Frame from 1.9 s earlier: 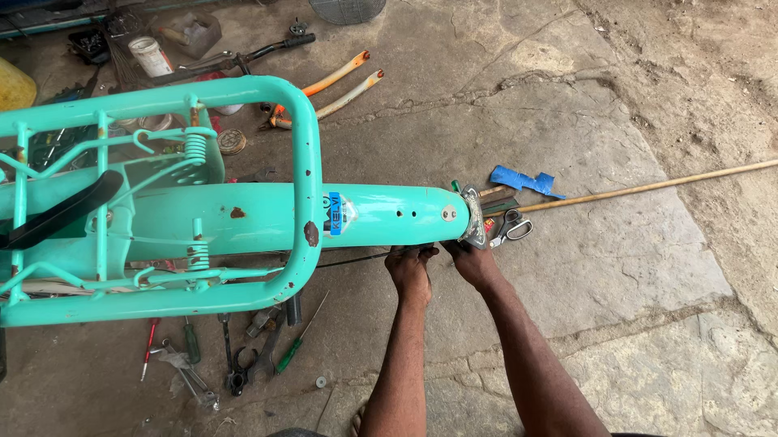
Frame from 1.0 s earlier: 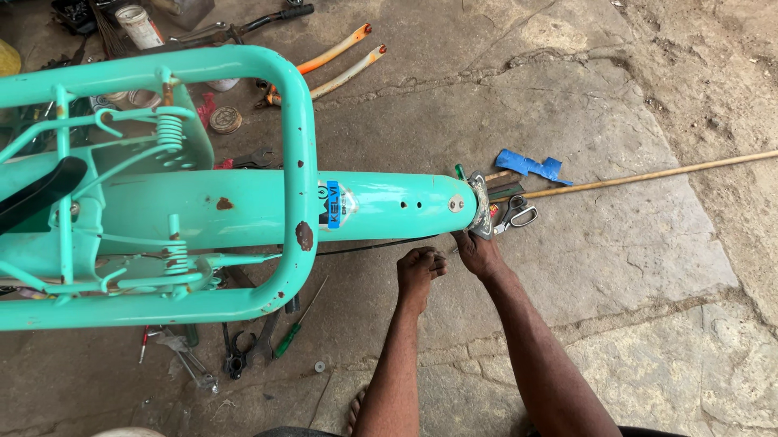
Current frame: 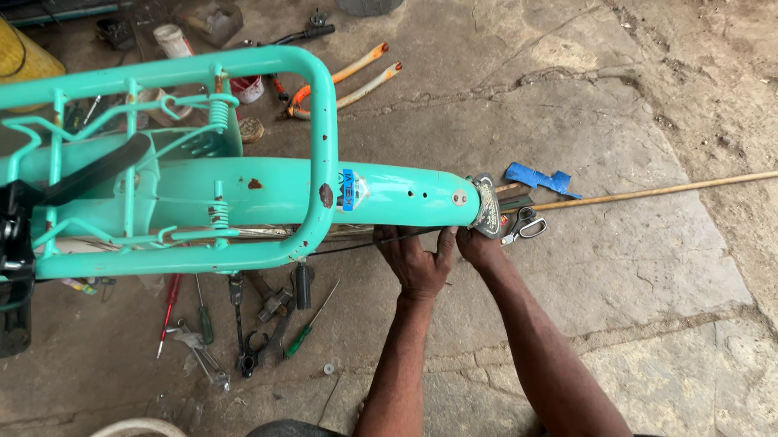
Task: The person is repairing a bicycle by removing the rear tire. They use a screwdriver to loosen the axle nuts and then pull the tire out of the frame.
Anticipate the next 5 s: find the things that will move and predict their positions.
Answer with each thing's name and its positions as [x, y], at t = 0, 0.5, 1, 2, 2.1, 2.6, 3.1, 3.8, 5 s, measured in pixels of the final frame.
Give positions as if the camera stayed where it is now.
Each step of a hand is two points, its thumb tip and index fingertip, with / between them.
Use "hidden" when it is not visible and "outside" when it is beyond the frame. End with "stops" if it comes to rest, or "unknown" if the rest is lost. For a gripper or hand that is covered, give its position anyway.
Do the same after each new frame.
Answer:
turquoise bicycle: [249, 192] [232, 182] [218, 168] [196, 205] [202, 197] [211, 211] [198, 260] [216, 233] [228, 218]
large green-handled screwdriver: [515, 179] [515, 179] [515, 179] [515, 179] [515, 179] [515, 179] [476, 179] hidden [454, 309]
left hand: [456, 225]/[419, 204] [449, 203]/[423, 208] [435, 220]/[400, 198] [402, 210]/[398, 210] [410, 205]/[408, 203] [432, 208]/[416, 209] [423, 233]/[408, 212] [434, 221]/[433, 208] [423, 228]/[440, 208]
right hand: [454, 215]/[458, 194] [447, 211]/[449, 195] [434, 200]/[434, 190] [417, 209]/[423, 193] [426, 204]/[439, 174] [478, 192]/[460, 185] [462, 213]/[463, 195] [467, 238]/[466, 222] [413, 310]/[408, 300]

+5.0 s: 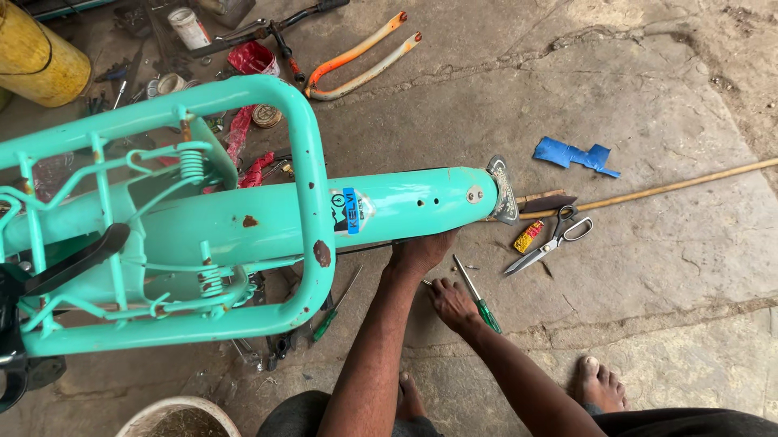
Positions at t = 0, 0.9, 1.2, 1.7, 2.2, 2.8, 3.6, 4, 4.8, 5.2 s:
turquoise bicycle: [243, 227] [251, 205] [237, 214] [232, 218] [223, 215] [239, 214] [235, 231] [229, 228] [224, 215] [226, 228]
large green-handled screwdriver: [477, 297] [477, 297] [477, 297] [477, 297] hidden hidden [467, 292] [491, 247] [538, 187] [456, 292]
left hand: [443, 222]/[460, 201] [470, 202]/[441, 206] [452, 205]/[433, 212] [462, 242]/[428, 214] [449, 266]/[435, 250] [433, 249]/[430, 246] [431, 233]/[428, 226] [435, 228]/[437, 219] [419, 226]/[421, 223] [430, 206]/[423, 206]
right hand: [438, 299]/[432, 289] [505, 221]/[509, 229] [501, 204]/[494, 205] [443, 236]/[438, 232] [459, 227]/[442, 229] [441, 220]/[440, 237] [478, 298]/[480, 293] [496, 252]/[491, 257] [500, 201]/[514, 205] [452, 246]/[436, 257]

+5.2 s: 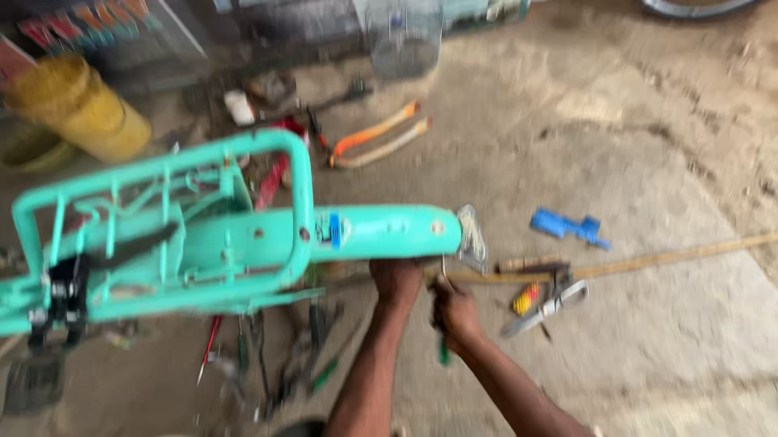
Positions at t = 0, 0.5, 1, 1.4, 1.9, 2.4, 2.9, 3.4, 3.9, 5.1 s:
turquoise bicycle: [243, 239] [242, 233] [241, 242] [243, 243] [244, 225] [247, 233] [243, 242] [246, 252] [252, 234] [239, 223]
large green-handled screwdriver: [444, 313] [477, 262] [533, 237] [525, 220] [374, 271] [482, 246] [527, 248] [376, 297] [480, 370] [480, 370]
left hand: [418, 230]/[412, 230] [407, 223]/[406, 222] [407, 226]/[409, 231] [411, 224]/[412, 228] [414, 219]/[413, 223] [411, 227]/[410, 234] [413, 221]/[412, 219] [414, 234]/[412, 236] [432, 234]/[418, 237] [407, 280]/[395, 269]
right hand: [441, 270]/[427, 280] [468, 251]/[460, 250] [487, 236]/[480, 231] [490, 241]/[498, 234] [422, 236]/[406, 242] [463, 242]/[475, 251] [472, 236]/[480, 236] [414, 259]/[412, 260] [416, 275]/[418, 262] [463, 296]/[458, 284]

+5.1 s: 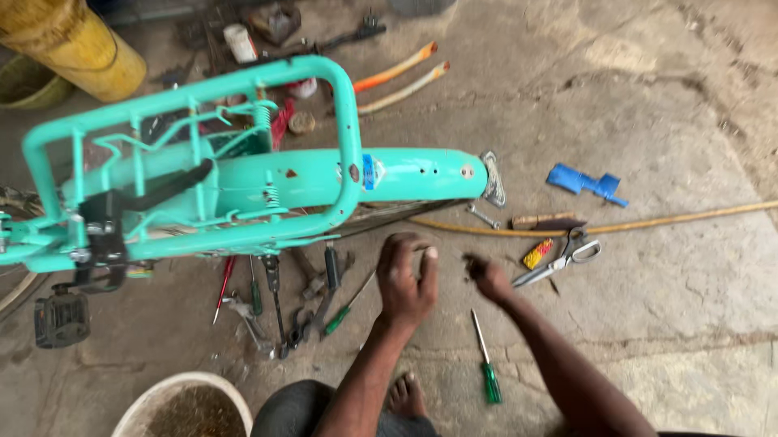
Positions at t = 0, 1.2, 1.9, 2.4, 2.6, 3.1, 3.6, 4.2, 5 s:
turquoise bicycle: [261, 188] [265, 251] [254, 241] [244, 235] [242, 239] [254, 224] [257, 208] [230, 206] [243, 200]
flat metal tire lever: hidden hidden hidden hidden hidden hidden [439, 272] [427, 205] [413, 205]
left hand: [424, 250]/[413, 239] [452, 217]/[450, 202] [454, 216]/[450, 200] [455, 217]/[451, 208] [455, 223]/[450, 213] [456, 213]/[454, 207] [409, 246]/[408, 232] [384, 193]/[379, 185] [378, 196]/[369, 188]
right hand: [471, 271]/[466, 260] [483, 235]/[483, 230] [464, 240]/[460, 243] [444, 238]/[438, 243] [422, 228]/[417, 230] [409, 297]/[405, 297] [475, 286]/[458, 273] [449, 214]/[452, 212] [429, 210]/[438, 208]

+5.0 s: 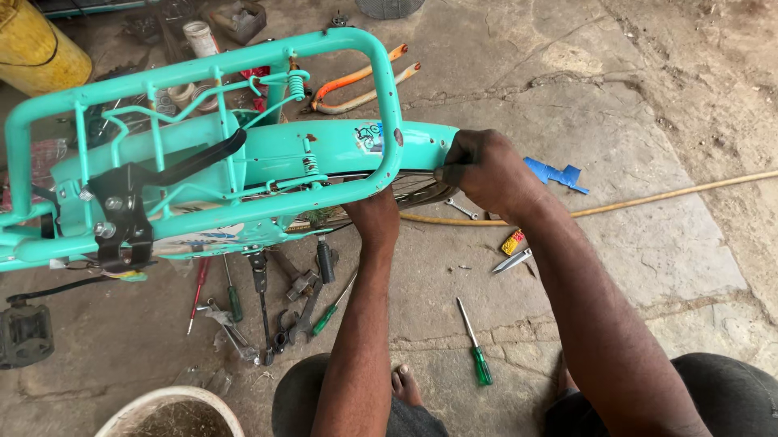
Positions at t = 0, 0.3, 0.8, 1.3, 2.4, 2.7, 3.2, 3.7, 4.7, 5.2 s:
turquoise bicycle: [249, 164] [263, 167] [254, 169] [263, 169] [279, 174] [273, 180] [279, 180] [272, 172] [270, 189] [267, 190]
flat metal tire lever: [425, 174] [418, 191] [439, 231] [452, 255] [485, 218] [490, 220] [487, 221] [481, 216] [498, 238] [480, 214]
left hand: [384, 168]/[375, 160] [391, 169]/[380, 157] [404, 183]/[393, 170] [397, 196]/[397, 193] [438, 192]/[435, 182] [442, 192]/[435, 185] [450, 196]/[447, 191] [446, 199]/[450, 197] [455, 203]/[457, 206] [451, 200]/[448, 189]
right hand: [442, 178]/[450, 176] [424, 188]/[435, 184] [349, 211]/[355, 190] [449, 265]/[442, 264] [478, 229]/[470, 229] [482, 225]/[474, 225] [479, 227]/[471, 225] [476, 227]/[468, 227] [491, 241]/[484, 239] [481, 206]/[476, 208]

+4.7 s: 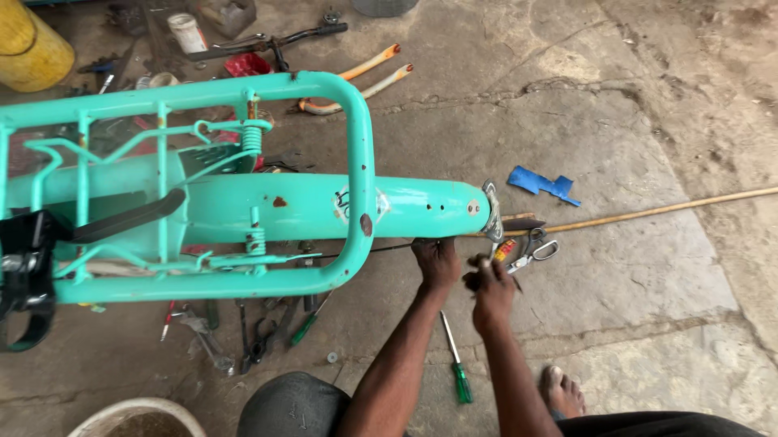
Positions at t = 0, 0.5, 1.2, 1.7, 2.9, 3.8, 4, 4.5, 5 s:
turquoise bicycle: [249, 209] [247, 209] [261, 210] [247, 192] [263, 209] [271, 201] [280, 198] [256, 187] [264, 197]
flat metal tire lever: [491, 252] [473, 229] [466, 231] [480, 230] hidden [376, 314] stops
left hand: [447, 220]/[449, 221] [442, 217]/[440, 204] [448, 210]/[456, 216] [443, 216]/[447, 209] [442, 222]/[436, 208] [447, 217]/[447, 200] [447, 213]/[446, 201] [441, 210]/[437, 201] [438, 207]/[433, 198]
right hand: [485, 257]/[477, 254] [475, 221]/[469, 221] [478, 217]/[473, 215] [496, 225]/[487, 219] [472, 226]/[465, 224] [446, 238]/[472, 214] [459, 238]/[477, 221] [454, 236]/[470, 211] [460, 232]/[471, 200]

